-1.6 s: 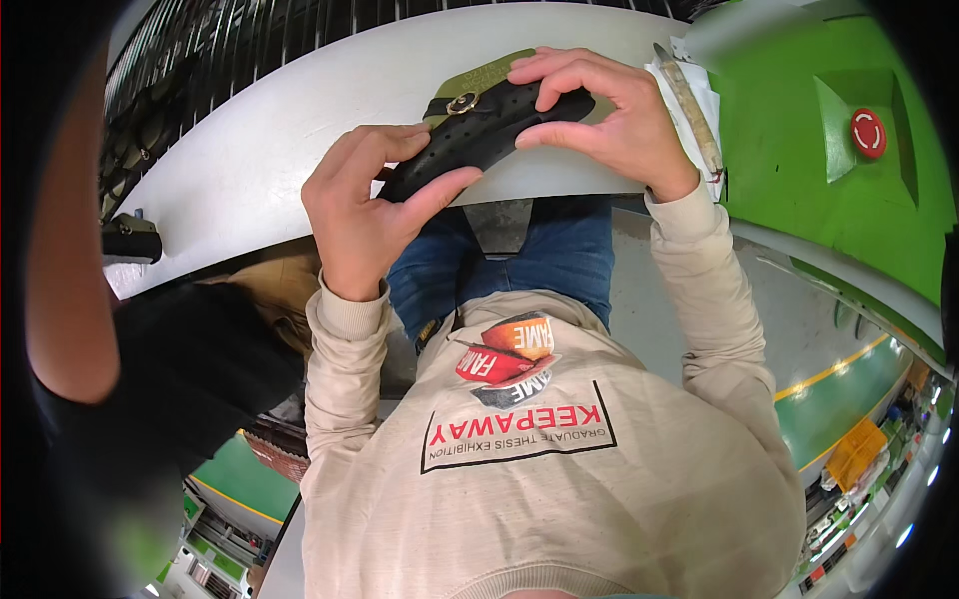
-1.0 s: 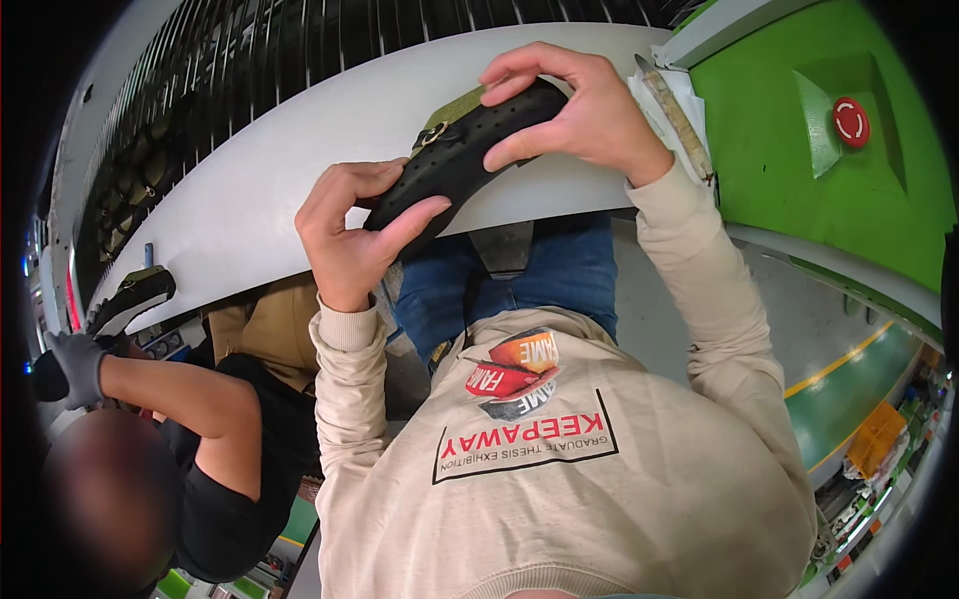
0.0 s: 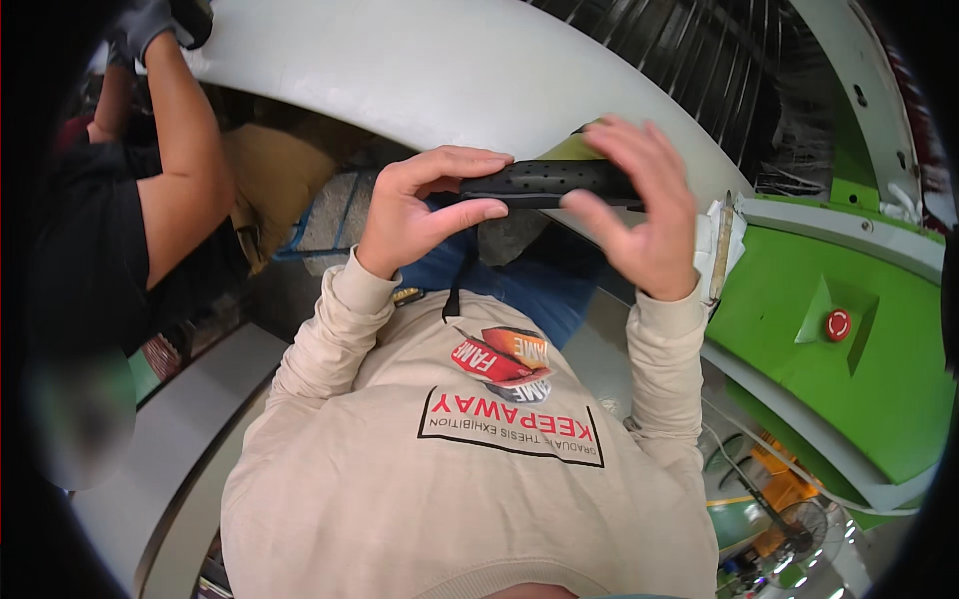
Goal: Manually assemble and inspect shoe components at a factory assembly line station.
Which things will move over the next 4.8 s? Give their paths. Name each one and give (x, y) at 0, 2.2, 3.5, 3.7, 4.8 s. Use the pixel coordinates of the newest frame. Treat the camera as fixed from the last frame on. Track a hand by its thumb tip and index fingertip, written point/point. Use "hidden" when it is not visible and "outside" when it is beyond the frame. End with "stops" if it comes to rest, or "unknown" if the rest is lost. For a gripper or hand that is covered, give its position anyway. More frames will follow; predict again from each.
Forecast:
olive and black buckled shoe with sole: (554, 177) (723, 152) (645, 51) hidden hidden
left hand: (498, 211)/(502, 164) (654, 217)/(649, 109) (456, 227)/(462, 35) unknown
right hand: (579, 182)/(603, 146) (820, 138)/(794, 111) unknown

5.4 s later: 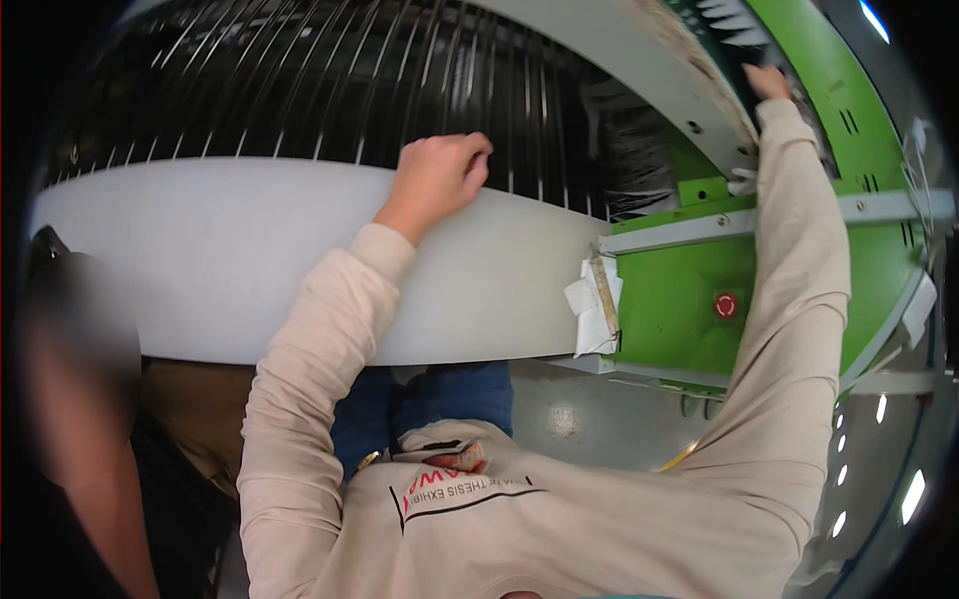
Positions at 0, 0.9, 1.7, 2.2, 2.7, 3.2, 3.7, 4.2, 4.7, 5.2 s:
olive and black buckled shoe upper: hidden hidden hidden (539, 150) (459, 236) (505, 316) (531, 358) (536, 362) (542, 360) (543, 353)
black rubber shoe sole: hidden hidden outside outside (701, 20) (763, 75) (634, 247) (532, 388) (545, 409) (548, 407)
left hand: (488, 158)/(494, 151) (461, 157)/(466, 148) (571, 168)/(579, 139) (517, 181)/(525, 169) (501, 220)/(470, 159) (535, 290)/(509, 235) (537, 330)/(543, 265) (560, 397)/(545, 273) (568, 392)/(560, 296) (561, 380)/(560, 297)
right hand: (748, 65)/(764, 73) (683, 19)/(686, 12) (693, 1)/(687, 6) (708, 9)/(704, 14) (702, 7)/(694, 17) (766, 62)/(737, 51) (624, 322)/(613, 289) (546, 419)/(519, 380) (536, 429)/(505, 390) (540, 427)/(508, 391)

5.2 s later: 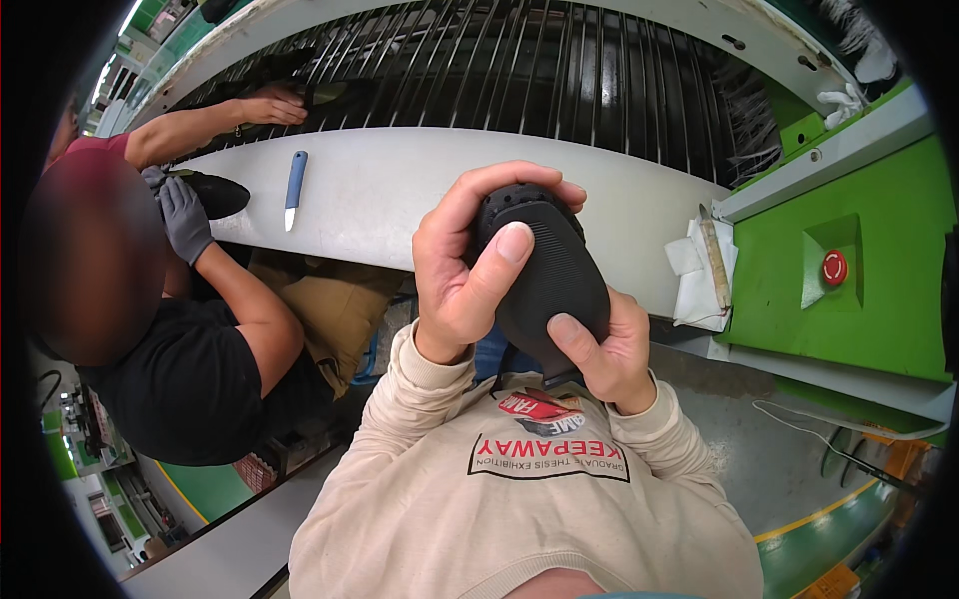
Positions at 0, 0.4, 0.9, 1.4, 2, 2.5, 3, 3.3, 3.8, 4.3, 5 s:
olive and black buckled shoe upper: (515, 207) (518, 211) (539, 254) (557, 280) (539, 232) (536, 213) (551, 216) (546, 232) (484, 250) (461, 266) (517, 223)
black rubber shoe sole: (550, 289) (548, 292) (556, 315) (570, 335) (554, 282) (554, 204) (574, 205) (560, 233) (483, 295) (474, 307) (528, 261)
left hand: (525, 230)/(544, 169) (524, 232)/(544, 178) (551, 277)/(569, 218) (548, 315)/(581, 241) (513, 227)/(559, 172) (466, 117)/(547, 112) (513, 113)/(561, 120) (524, 172)/(550, 146) (419, 277)/(452, 209) (437, 287)/(440, 241) (411, 250)/(427, 233)
right hand: (553, 323)/(538, 286) (551, 322)/(537, 293) (581, 274)/(588, 279) (583, 302)/(608, 321) (555, 233)/(571, 238) (532, 152)/(551, 140) (551, 148)/(572, 141) (554, 198)/(577, 181) (509, 283)/(536, 265) (484, 289)/(516, 275) (577, 249)/(580, 206)

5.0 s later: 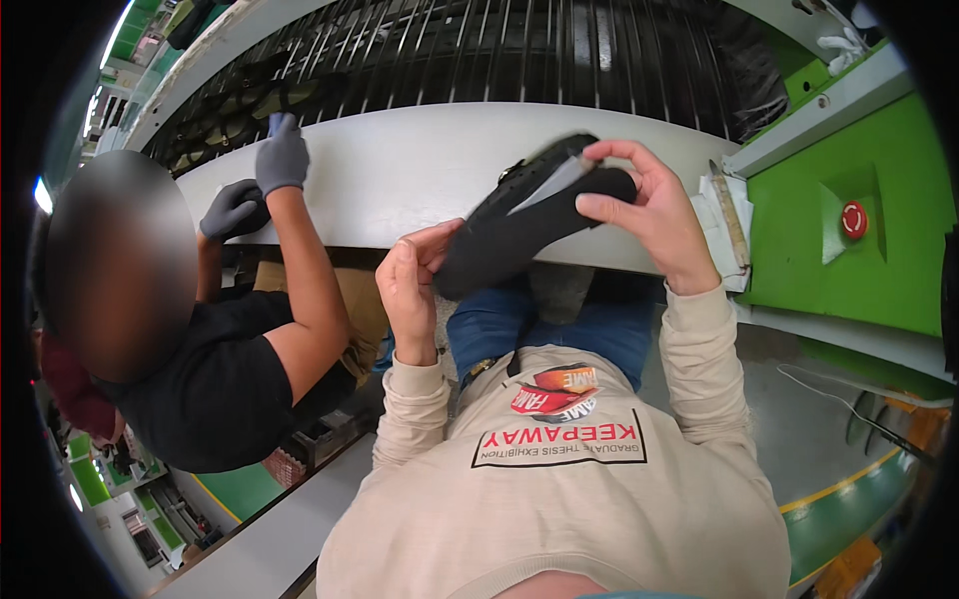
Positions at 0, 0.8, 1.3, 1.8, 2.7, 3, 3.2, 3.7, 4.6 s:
olive and black buckled shoe upper: (512, 192) (522, 190) (496, 186) (437, 175) (409, 166) (409, 162) (414, 164) (442, 174) (467, 216)
black rubber shoe sole: (527, 231) (638, 235) (633, 239) (527, 196) (462, 181) (462, 181) (462, 182) (488, 192) (487, 229)
left hand: (406, 231)/(422, 212) (580, 200)/(494, 106) (561, 198)/(457, 110) (349, 174)/(389, 98) (345, 167)/(390, 121) (349, 166)/(392, 120) (357, 167)/(399, 121) (480, 172)/(426, 133) (469, 221)/(434, 194)
right hand: (577, 213)/(578, 167) (580, 245)/(613, 194) (584, 209)/(605, 217) (485, 241)/(537, 143) (443, 219)/(456, 145) (444, 217)/(456, 144) (447, 214)/(461, 142) (472, 223)/(470, 150) (503, 239)/(460, 195)

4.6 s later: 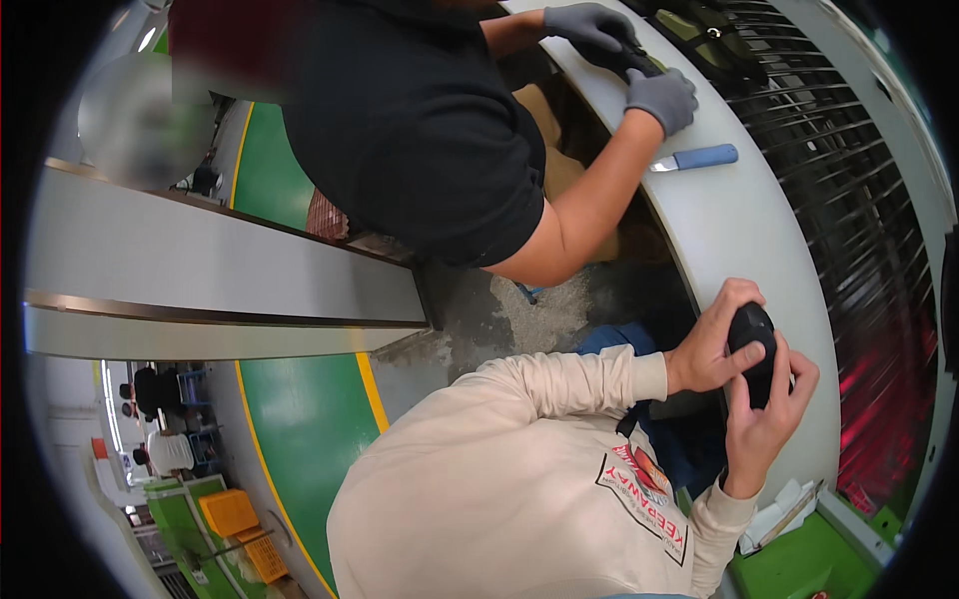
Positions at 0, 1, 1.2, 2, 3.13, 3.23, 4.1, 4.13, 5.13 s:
olive and black buckled shoe upper: (757, 344) (754, 361) (753, 373) (755, 358) (757, 359) (763, 361) (779, 359) stops
black rubber shoe sole: (754, 368) (749, 385) (747, 397) (752, 381) (753, 393) (758, 391) (760, 386) stops
left hand: (760, 354)/(759, 300) (748, 384)/(752, 315) (748, 389)/(754, 320) (735, 363)/(741, 312) (741, 358)/(742, 314) (749, 356)/(753, 316) (751, 306)/(763, 305) (753, 307)/(764, 306) (765, 338)/(767, 327)
right hand: (744, 379)/(776, 335) (756, 385)/(774, 370) (753, 390)/(773, 375) (736, 381)/(760, 366) (748, 375)/(765, 379) (757, 377)/(776, 381) (780, 429)/(794, 424) (781, 428)/(794, 424) (789, 397)/(803, 397)

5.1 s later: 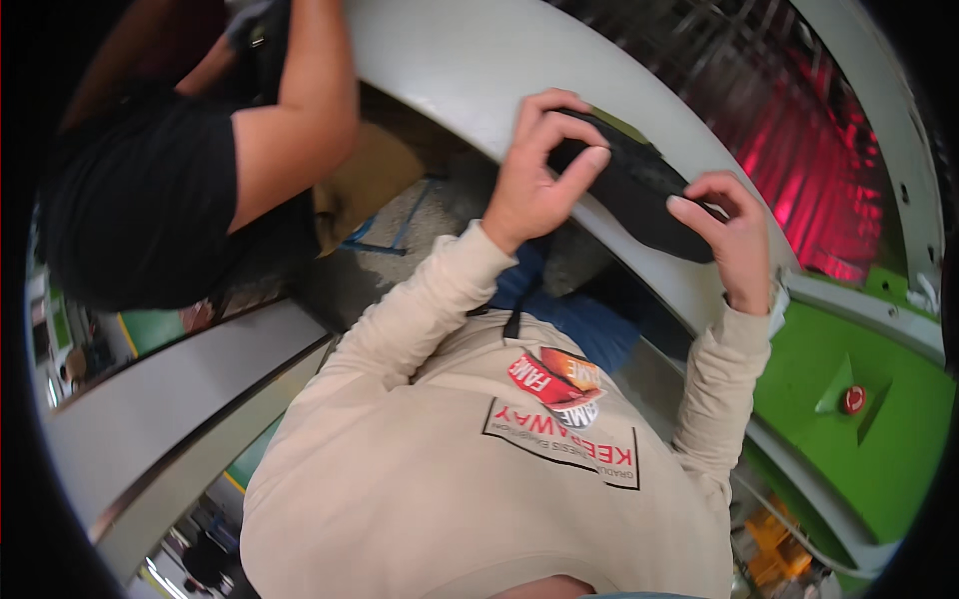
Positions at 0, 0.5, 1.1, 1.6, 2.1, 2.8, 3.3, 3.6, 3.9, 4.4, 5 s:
olive and black buckled shoe upper: (632, 165) (645, 158) (677, 216) (670, 228) (660, 221) (650, 221) (635, 218) (625, 215) (713, 227) (789, 295) (781, 355)
black rubber shoe sole: (629, 202) (627, 185) (654, 237) (653, 251) (641, 235) (634, 241) (626, 236) (612, 235) (696, 245) (777, 303) (768, 359)
left hand: (600, 158)/(596, 146) (626, 147)/(586, 76) (614, 237)/(654, 176) (612, 241)/(653, 196) (624, 234)/(654, 190) (599, 239)/(625, 189) (601, 236)/(611, 198) (582, 240)/(591, 190) (680, 260)/(689, 179) (755, 307)/(788, 257) (770, 340)/(768, 287)
right hand: (676, 204)/(693, 195) (669, 197)/(685, 171) (701, 265)/(734, 230) (696, 274)/(718, 256) (661, 253)/(688, 228) (657, 257)/(701, 221) (627, 239)/(644, 203) (643, 243)/(657, 205) (712, 264)/(744, 221) (781, 323)/(810, 298) (798, 377)/(806, 357)

